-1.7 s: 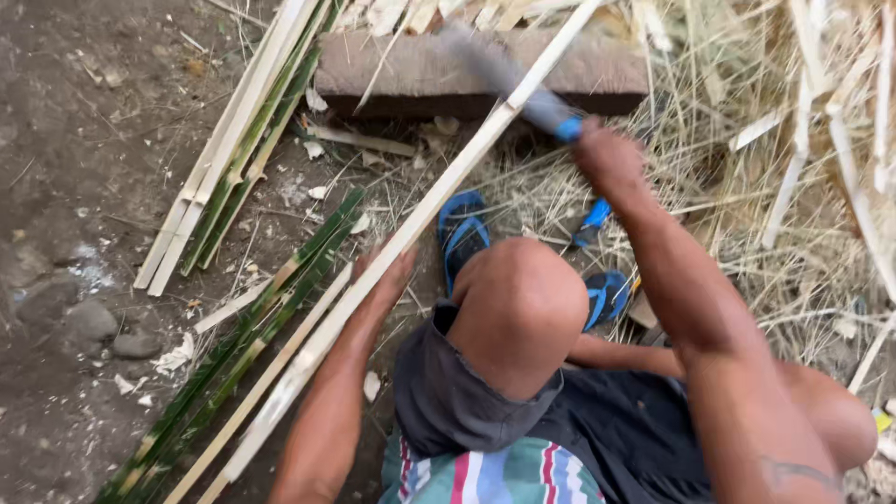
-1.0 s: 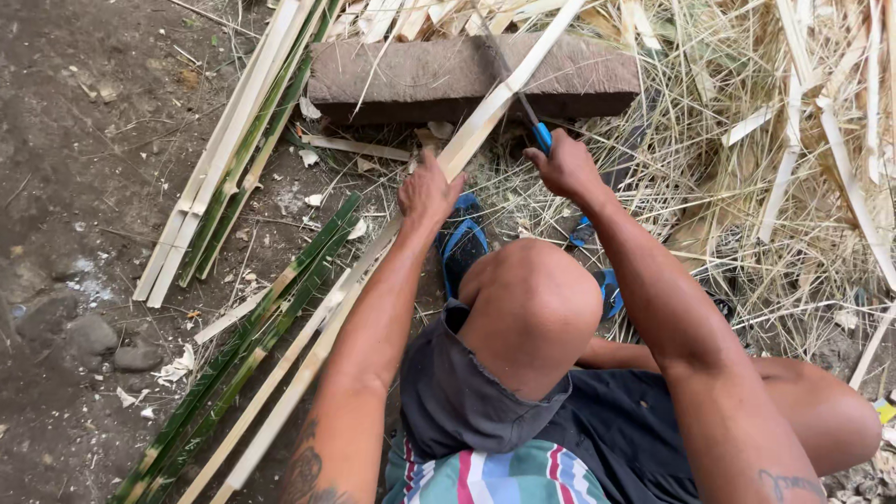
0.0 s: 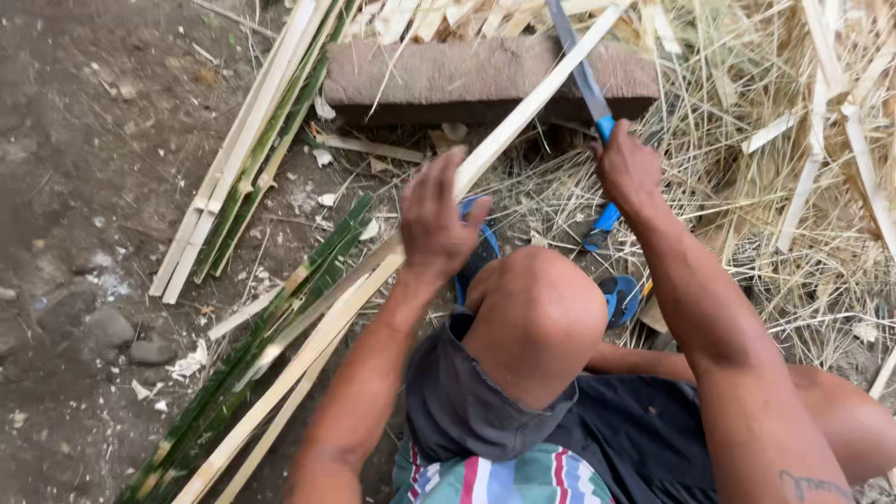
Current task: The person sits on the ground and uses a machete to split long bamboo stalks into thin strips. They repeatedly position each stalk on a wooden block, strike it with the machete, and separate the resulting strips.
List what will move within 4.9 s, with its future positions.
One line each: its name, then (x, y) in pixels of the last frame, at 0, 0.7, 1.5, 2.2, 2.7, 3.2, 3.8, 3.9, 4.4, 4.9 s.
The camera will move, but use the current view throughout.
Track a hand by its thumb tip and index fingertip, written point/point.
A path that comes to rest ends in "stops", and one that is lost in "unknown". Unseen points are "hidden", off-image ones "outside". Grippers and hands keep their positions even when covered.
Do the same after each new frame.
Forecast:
machete with blue handle: (585, 81) (557, 92) (486, 158) (570, 97) (467, 141) (604, 82) (597, 85) (591, 88) (595, 96) (596, 204)
long green-backed bamboo strip: (399, 249) (422, 256) (424, 262) (433, 235) (434, 256) (419, 244) (434, 224) (435, 225) (437, 239) (435, 231)
left hand: (484, 207)/(449, 160) (446, 234)/(426, 222) (443, 255)/(421, 239) (500, 168)/(478, 155) (457, 224)/(440, 215) (441, 186)/(439, 185) (479, 146)/(481, 124) (494, 161)/(493, 131) (477, 137)/(483, 134) (390, 89)/(386, 51)
right hand: (586, 146)/(617, 141) (569, 150)/(598, 142) (577, 154)/(597, 149) (574, 150)/(599, 153) (548, 171)/(571, 160) (605, 135)/(634, 134) (597, 141)/(623, 142) (595, 143)/(622, 143) (595, 147)/(618, 154) (654, 243)/(655, 229)

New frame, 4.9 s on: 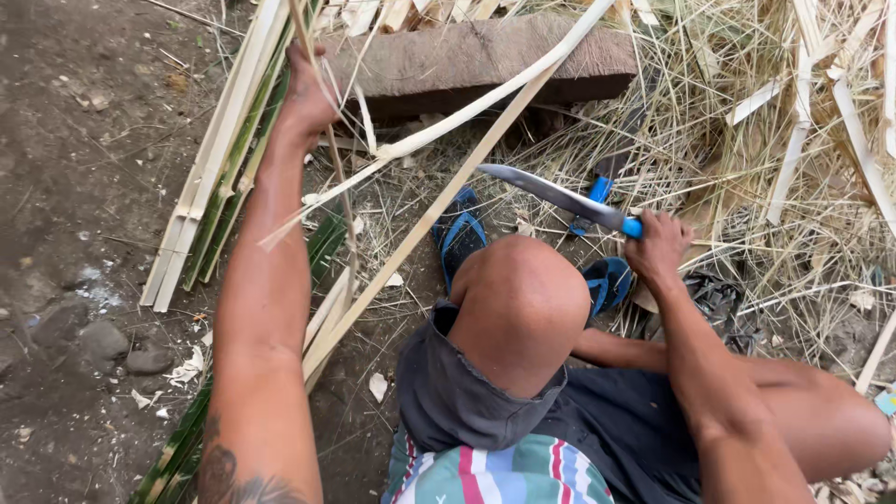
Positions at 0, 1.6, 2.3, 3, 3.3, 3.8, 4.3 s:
machete with blue handle: (571, 202) (535, 140) (523, 109) (543, 149) (575, 162) (568, 204) (473, 123)
thin pale bamboo offcut: (420, 137) (486, 66) (439, 79) (450, 73) hidden hidden hidden
left hand: (349, 102)/(343, 64) (454, 11)/outside (403, 151)/(407, 149) (442, 79)/(441, 74) (490, 149)/(471, 103) (461, 164)/(451, 166) (465, 190)/(462, 202)
right hand: (630, 238)/(630, 224) (558, 197)/(570, 204) (529, 186)/(538, 169) (551, 216)/(560, 219) (580, 232)/(593, 226) (615, 252)/(626, 240) (519, 180)/(535, 171)

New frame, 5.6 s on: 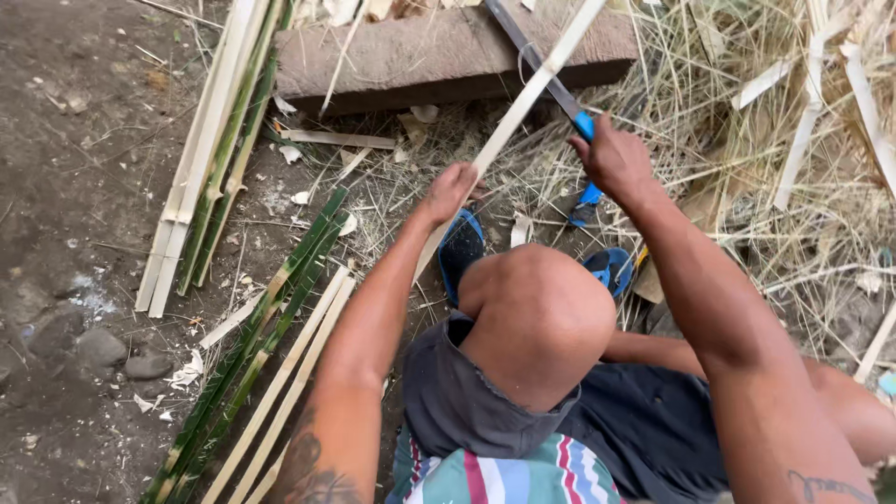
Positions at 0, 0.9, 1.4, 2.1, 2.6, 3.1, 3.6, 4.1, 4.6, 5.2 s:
machete with blue handle: (549, 81) (543, 78) (542, 77) (563, 73) (511, 87) (554, 50) (506, 92) (474, 151) (531, 147) (629, 101)
long green-backed bamboo strip: (437, 235) (417, 263) (429, 236) (426, 259) (431, 238) (413, 242) (443, 217) (420, 242) (415, 263) (389, 221)
left hand: (470, 170)/(471, 175) (404, 275)/(410, 289) (476, 185)/(478, 196) (461, 168)/(464, 164) (485, 177)/(487, 191) (427, 215)/(438, 230) (487, 146)/(496, 155) (445, 209)/(452, 221) (425, 240)/(432, 250) (411, 186)/(411, 196)
right hand: (566, 144)/(595, 136) (583, 126)/(600, 120) (561, 139)/(591, 134) (582, 133)/(606, 122) (572, 109)/(604, 113) (595, 104)/(622, 95) (565, 125)/(585, 123) (575, 132)/(602, 137) (602, 157)/(621, 157) (622, 157)/(629, 172)

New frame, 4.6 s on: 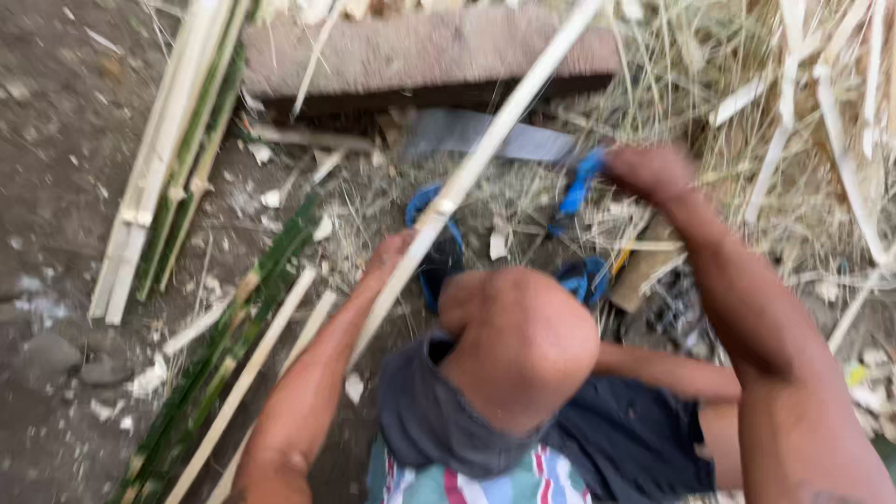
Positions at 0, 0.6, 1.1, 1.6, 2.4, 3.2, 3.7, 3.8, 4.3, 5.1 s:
machete with blue handle: (525, 143) (627, 97) (594, 160) (596, 165) (562, 135) (605, 167) (598, 155) (604, 150) (703, 164) (580, 130)
long green-backed bamboo strip: (406, 259) (379, 218) (336, 269) (336, 269) (336, 269) (336, 269) (336, 269) (336, 269) (336, 269) (416, 233)
long pale bamboo offcut: hidden (483, 182) (481, 179) (496, 110) (503, 133) (820, 236) (804, 277) (719, 83) stops
left hand: (417, 235)/(424, 246) (401, 182)/(402, 192) (383, 332)/(379, 305) (446, 198)/(445, 189) (491, 165)/(488, 162) outside outside outside (642, 189)/(658, 145) (459, 184)/(450, 177)
right hand: (597, 154)/(617, 154) (618, 155)/(624, 169) (580, 226)/(584, 245) (573, 237)/(571, 242) (573, 196)/(571, 217) (591, 263)/(595, 257) (577, 271)/(575, 282) (575, 274)/(576, 277) (664, 186)/(658, 195) (586, 187)/(607, 193)

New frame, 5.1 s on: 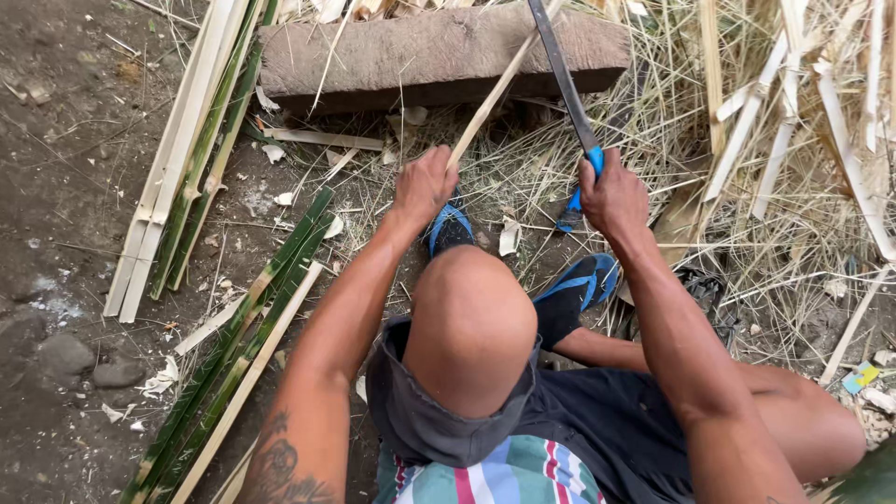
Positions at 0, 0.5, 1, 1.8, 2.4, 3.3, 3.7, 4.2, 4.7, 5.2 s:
machete with blue handle: (574, 105) (464, 158) (504, 111) (678, 39) (671, 37) (600, 73) (573, 66) (436, 165) (425, 194) (496, 163)
long green-backed bamboo strip: (413, 210) (417, 214) (395, 229) (383, 243) (383, 245) (381, 251) (377, 251) (369, 242) stops
left hand: (455, 161)/(447, 155) (440, 179)/(438, 181) (422, 197)/(418, 187) (403, 215)/(402, 217) (418, 211)/(399, 194) (409, 220)/(399, 215) (403, 223)/(395, 215) (399, 204)/(398, 199) (396, 199)/(398, 221) (385, 211)/(391, 212)
right hand: (580, 162)/(601, 168) (533, 175)/(556, 172) (561, 160)/(587, 157) (665, 59)/(691, 78) (659, 75)/(677, 85) (593, 117)/(614, 132) (591, 111)/(620, 113) (503, 204)/(524, 191) (490, 213)/(513, 201) (557, 178)/(581, 170)

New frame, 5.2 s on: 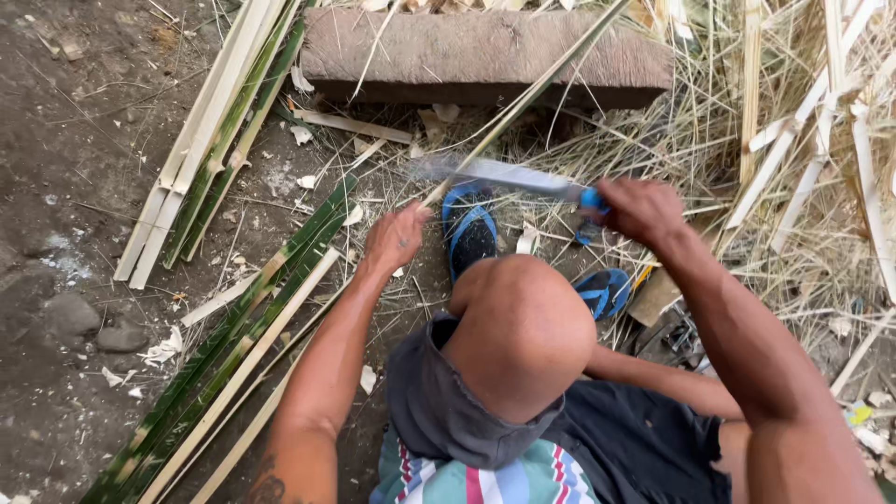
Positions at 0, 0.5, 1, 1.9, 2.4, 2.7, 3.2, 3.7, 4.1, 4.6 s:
machete with blue handle: (532, 179) (607, 117) (617, 175) stops
long green-backed bamboo strip: (392, 241) (373, 243) (335, 255) (425, 487) (396, 266) outside outside outside outside outside
left hand: (418, 213)/(422, 215) (412, 212)/(415, 206) (297, 276)/(311, 266) (608, 487)/(611, 422) outside outside outside (699, 36)/(801, 10) outside (823, 199)/(800, 181)
right hand: (593, 202)/(617, 197) (581, 194)/(606, 187) (517, 205)/(521, 188) (654, 421)/(677, 317) outside outside outside (774, 200)/(874, 142) (775, 216)/(753, 226) (864, 184)/(813, 199)

